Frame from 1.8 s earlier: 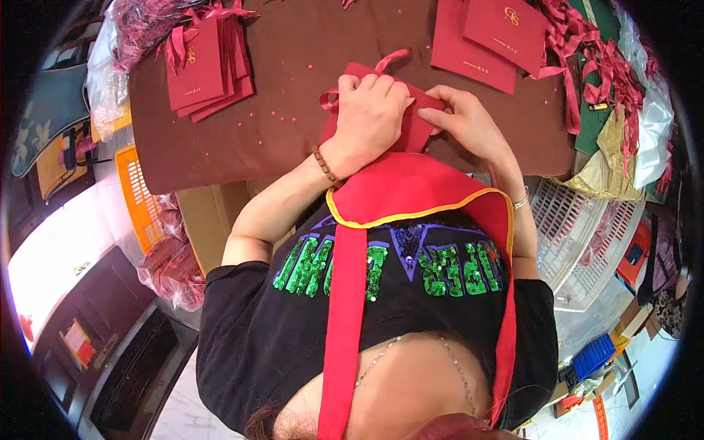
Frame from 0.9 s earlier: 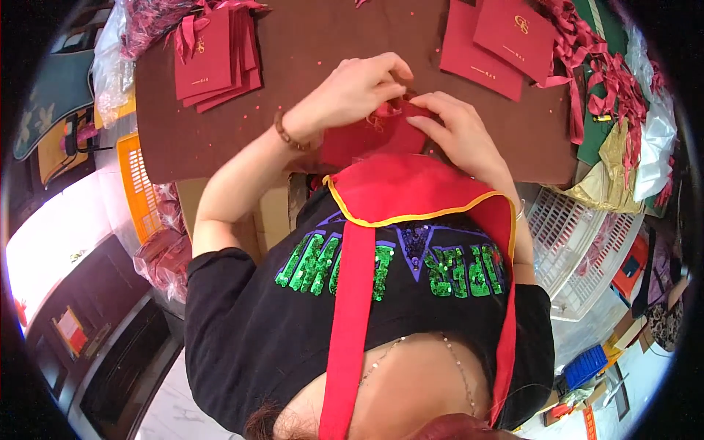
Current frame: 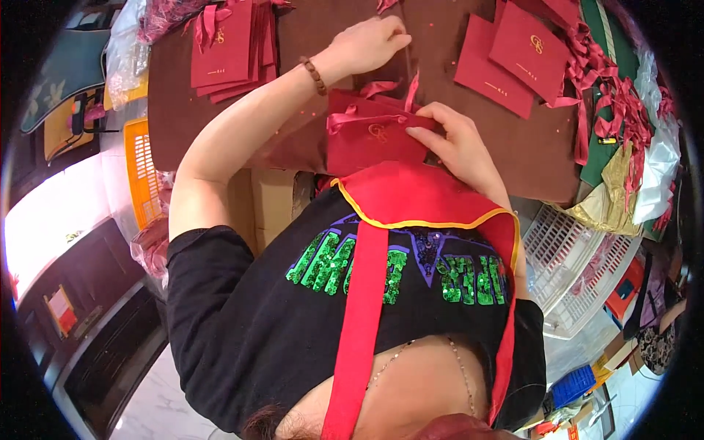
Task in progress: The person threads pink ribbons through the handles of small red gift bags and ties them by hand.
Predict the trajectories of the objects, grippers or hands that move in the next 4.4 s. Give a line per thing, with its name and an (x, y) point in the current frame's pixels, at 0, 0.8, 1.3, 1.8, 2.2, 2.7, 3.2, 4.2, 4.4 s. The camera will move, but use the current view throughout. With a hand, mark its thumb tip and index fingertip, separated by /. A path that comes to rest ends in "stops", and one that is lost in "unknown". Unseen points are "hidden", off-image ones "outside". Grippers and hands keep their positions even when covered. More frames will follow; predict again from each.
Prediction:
small red gift bag with gold logo: (376, 140) (381, 137) (424, 118) (423, 115) (420, 117) (421, 130) (421, 134) stops
pink satin ribbon: (372, 118) (392, 113) (444, 54) (443, 60) (426, 52) (405, 62) (409, 65) stops
pink satin ribbon: hidden hidden hidden hidden outside (343, 12) (337, 48) stops
left hand: (412, 45)/(402, 37) (399, 12)/(404, 6) (397, 77)/(392, 58) (377, 7)/(369, 1) (286, 11)/outside (355, 62)/(362, 45) (407, 94)/(406, 92) (405, 107)/(406, 102) (403, 107)/(406, 103)
right hand: (414, 130)/(418, 121) (425, 136)/(429, 123) (488, 85)/(483, 66) (468, 95)/(478, 91) (429, 87)/(433, 73) (433, 91)/(429, 83) (432, 95)/(427, 91) (427, 104)/(420, 96) (427, 103)/(419, 96)

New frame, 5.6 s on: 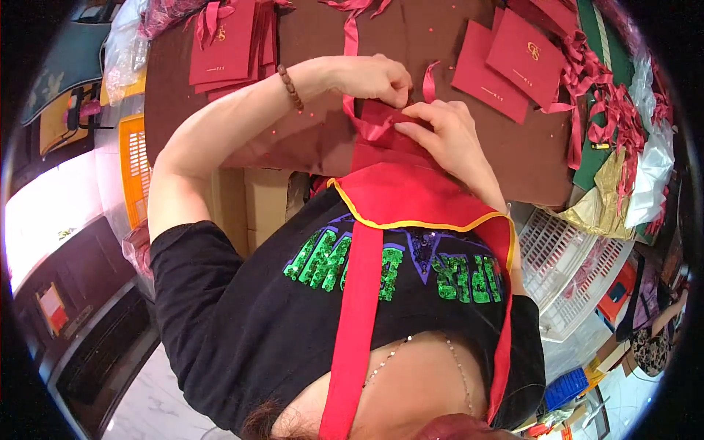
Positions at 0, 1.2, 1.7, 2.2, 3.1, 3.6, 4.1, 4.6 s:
small red gift bag with gold logo: (396, 143) (406, 143) (412, 144) (409, 144) (424, 148) (431, 151) (420, 153) (401, 148)
pink satin ribbon: (429, 81) (390, 80) (401, 81) (381, 73) (384, 73) (381, 72) (368, 76) (370, 81)
pink satin ribbon: (350, 101) (359, 88) (357, 77) (413, 114) (352, 105) (349, 103) (344, 115) (372, 150)
left hand: (396, 105)/(385, 105) (342, 39)/(329, 32) (310, 26)/(304, 30) (416, 108)/(420, 99) (428, 125)/(429, 123) (427, 130)/(430, 126) (430, 137)/(431, 131) (431, 119)/(445, 99)
right hand: (403, 128)/(408, 118) (442, 134)/(459, 120) (456, 143)/(458, 137) (447, 128)/(439, 125) (445, 132)/(439, 126) (444, 136)/(441, 128) (445, 137)/(442, 126) (438, 142)/(438, 130)

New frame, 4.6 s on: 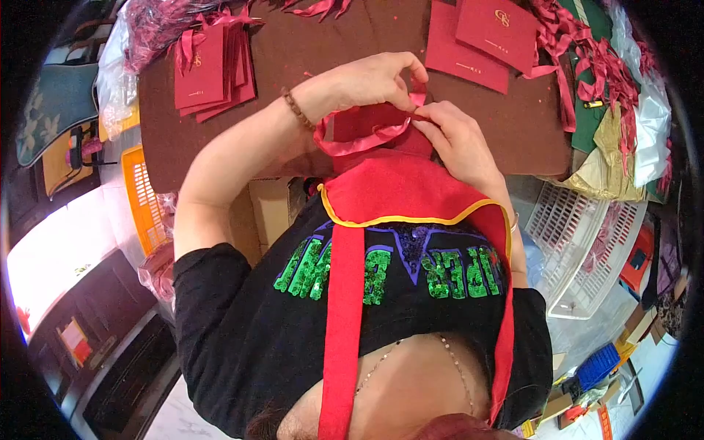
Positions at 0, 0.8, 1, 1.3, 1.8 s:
pink satin ribbon: (357, 144) (372, 148) (373, 149) (375, 149) (370, 152)
left hand: (409, 103)/(421, 81) (382, 57)/(372, 62) (382, 63)/(387, 57) (338, 72)/(354, 55) (423, 91)/(407, 99)

